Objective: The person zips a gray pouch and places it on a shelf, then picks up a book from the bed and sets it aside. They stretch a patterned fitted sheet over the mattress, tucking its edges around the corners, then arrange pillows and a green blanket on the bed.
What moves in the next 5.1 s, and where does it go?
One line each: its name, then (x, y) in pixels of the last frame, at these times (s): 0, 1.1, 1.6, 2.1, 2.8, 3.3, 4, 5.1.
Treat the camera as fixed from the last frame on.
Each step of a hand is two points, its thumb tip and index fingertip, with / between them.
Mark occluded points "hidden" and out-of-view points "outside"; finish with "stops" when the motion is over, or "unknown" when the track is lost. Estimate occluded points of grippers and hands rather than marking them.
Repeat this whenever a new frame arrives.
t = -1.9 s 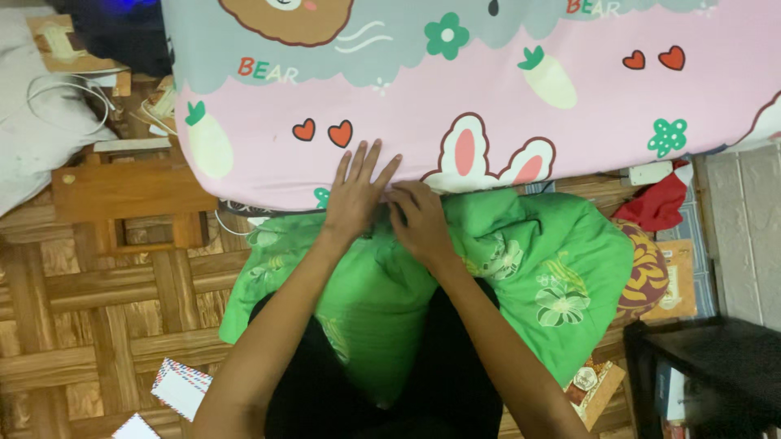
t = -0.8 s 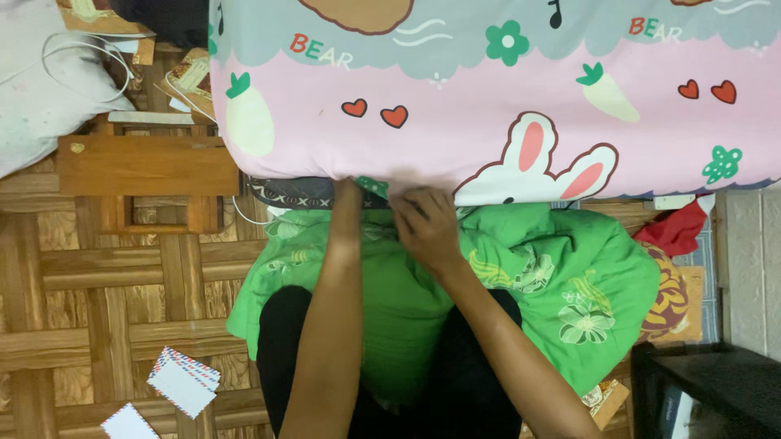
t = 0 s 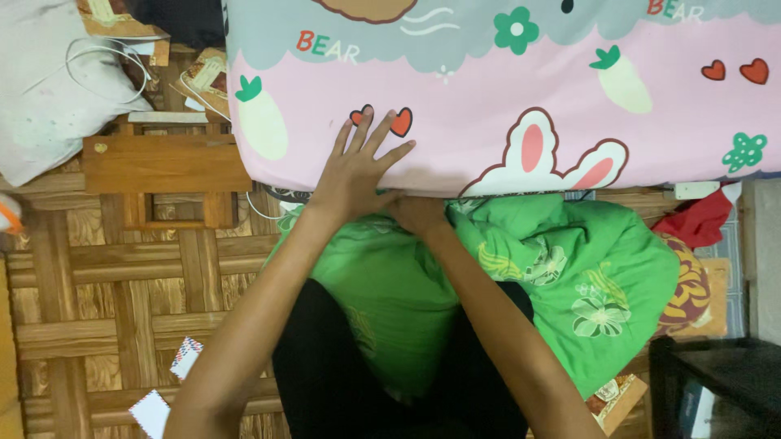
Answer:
bear and rabbit patterned fitted sheet: (494, 79) (539, 60) (531, 64) (544, 28) (541, 49) (561, 49) hidden hidden
left hand: (399, 194)/(416, 138) (552, 164)/(562, 107) (556, 197)/(604, 139) (549, 182)/(609, 135) (551, 194)/(594, 165) (636, 154)/(652, 116) (653, 211)/(672, 159) unknown
right hand: (377, 188)/(386, 168) (514, 208)/(528, 183) (603, 177)/(597, 160) (628, 118)/(619, 101) (657, 165)/(683, 143) (659, 149)/(704, 125) (631, 183)/(685, 146) unknown

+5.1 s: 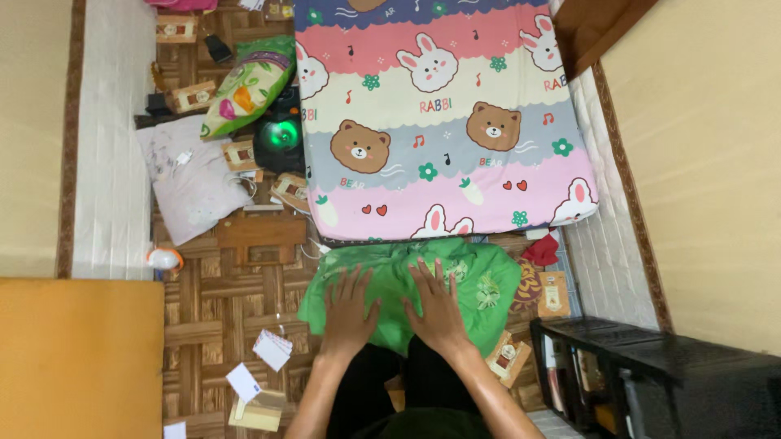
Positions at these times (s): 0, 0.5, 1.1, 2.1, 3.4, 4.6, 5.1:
left hand: (378, 303)/(368, 271) (358, 315)/(335, 283) (324, 328)/(293, 299) (95, 253)/(63, 227) outside outside (88, 45)/(88, 23)
right hand: (405, 302)/(413, 267) (402, 303)/(397, 263) (374, 314)/(358, 273) (133, 244)/(112, 206) (52, 172)/(29, 140) (24, 57)/(40, 28) (149, 58)/(157, 37)

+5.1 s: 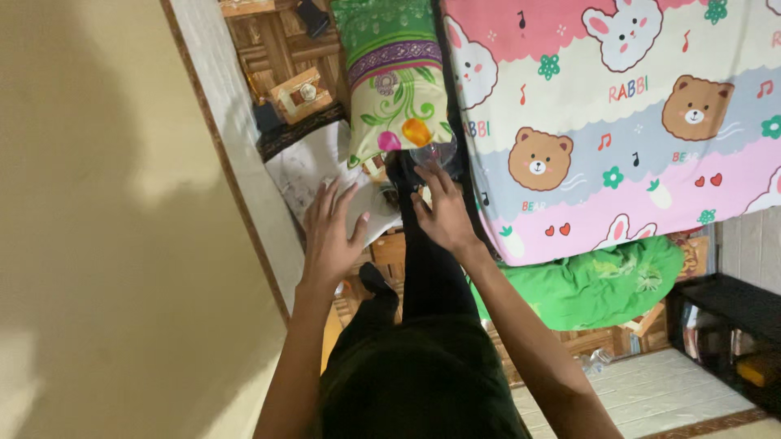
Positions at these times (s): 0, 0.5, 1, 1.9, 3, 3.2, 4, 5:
green floral pillow with purple stripe: (395, 67) (399, 70) (394, 68) (400, 68) outside outside outside outside
left hand: (365, 215)/(354, 184) (406, 139)/(402, 113) (417, 141)/(406, 103) (398, 35)/outside outside outside outside outside
right hand: (415, 196)/(419, 166) (429, 128)/(443, 104) (426, 111)/(426, 117) outside/(487, 17) outside outside outside unknown

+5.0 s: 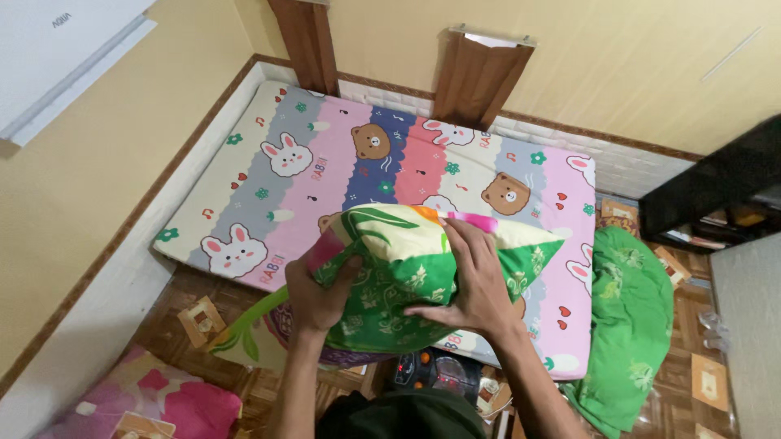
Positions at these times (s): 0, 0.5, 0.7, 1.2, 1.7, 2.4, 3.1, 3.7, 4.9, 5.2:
green floral pillow with purple stripe: (390, 287) (383, 288) (385, 260) (432, 232) (382, 265) (345, 314) (316, 290) (342, 341) (284, 265) (246, 248)
left hand: (357, 258)/(353, 245) (370, 219)/(351, 203) (413, 275)/(380, 230) (321, 256)/(311, 243) (331, 328)/(327, 303) (327, 287)/(301, 262) (283, 290)/(270, 274) (299, 302)/(292, 273) (167, 308)/(167, 319) (149, 299)/(151, 316)
right hand: (404, 310)/(445, 217) (422, 298)/(426, 277) (432, 269)/(439, 247) (468, 258)/(507, 234) (414, 285)/(435, 260) (375, 282)/(394, 251) (355, 314)/(380, 273) (378, 327)/(376, 304) (350, 200)/(368, 195) (299, 185)/(306, 200)

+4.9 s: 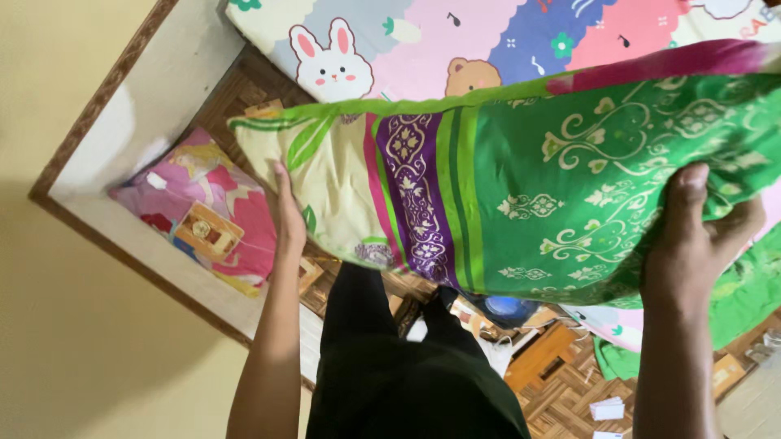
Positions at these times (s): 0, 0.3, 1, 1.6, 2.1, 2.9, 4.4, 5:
green floral pillow with purple stripe: (476, 195) (394, 98) outside outside outside outside outside outside
left hand: (278, 169)/(265, 162) (244, 128)/(238, 136) (226, 25)/(198, 39) outside (268, 35)/(255, 49) (293, 45)/(269, 60) outside outside
right hand: (695, 166)/(721, 161) (562, 46)/(551, 81) outside outside outside outside outside outside

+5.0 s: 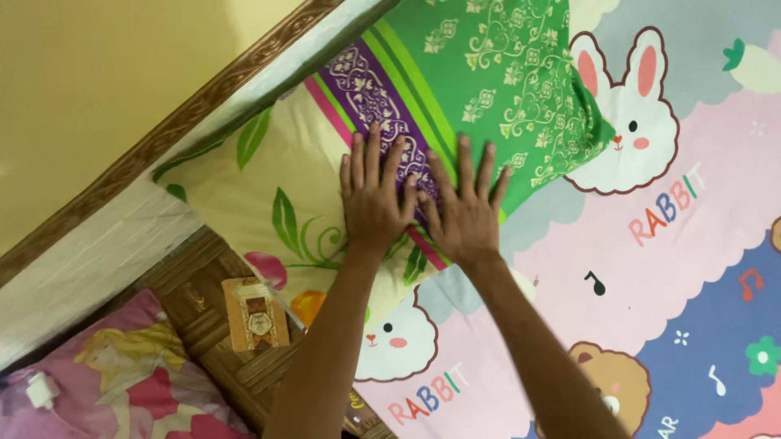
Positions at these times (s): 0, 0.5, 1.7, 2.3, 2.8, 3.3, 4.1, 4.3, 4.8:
green floral pillow with purple stripe: (384, 140) (362, 156) outside stops
left hand: (411, 176)/(399, 135) (361, 212)/(334, 176) (350, 359)/(324, 319) outside/(315, 388) outside outside unknown
right hand: (425, 194)/(434, 152) (426, 198)/(446, 158) (365, 359)/(359, 309) outside/(381, 379) outside outside unknown

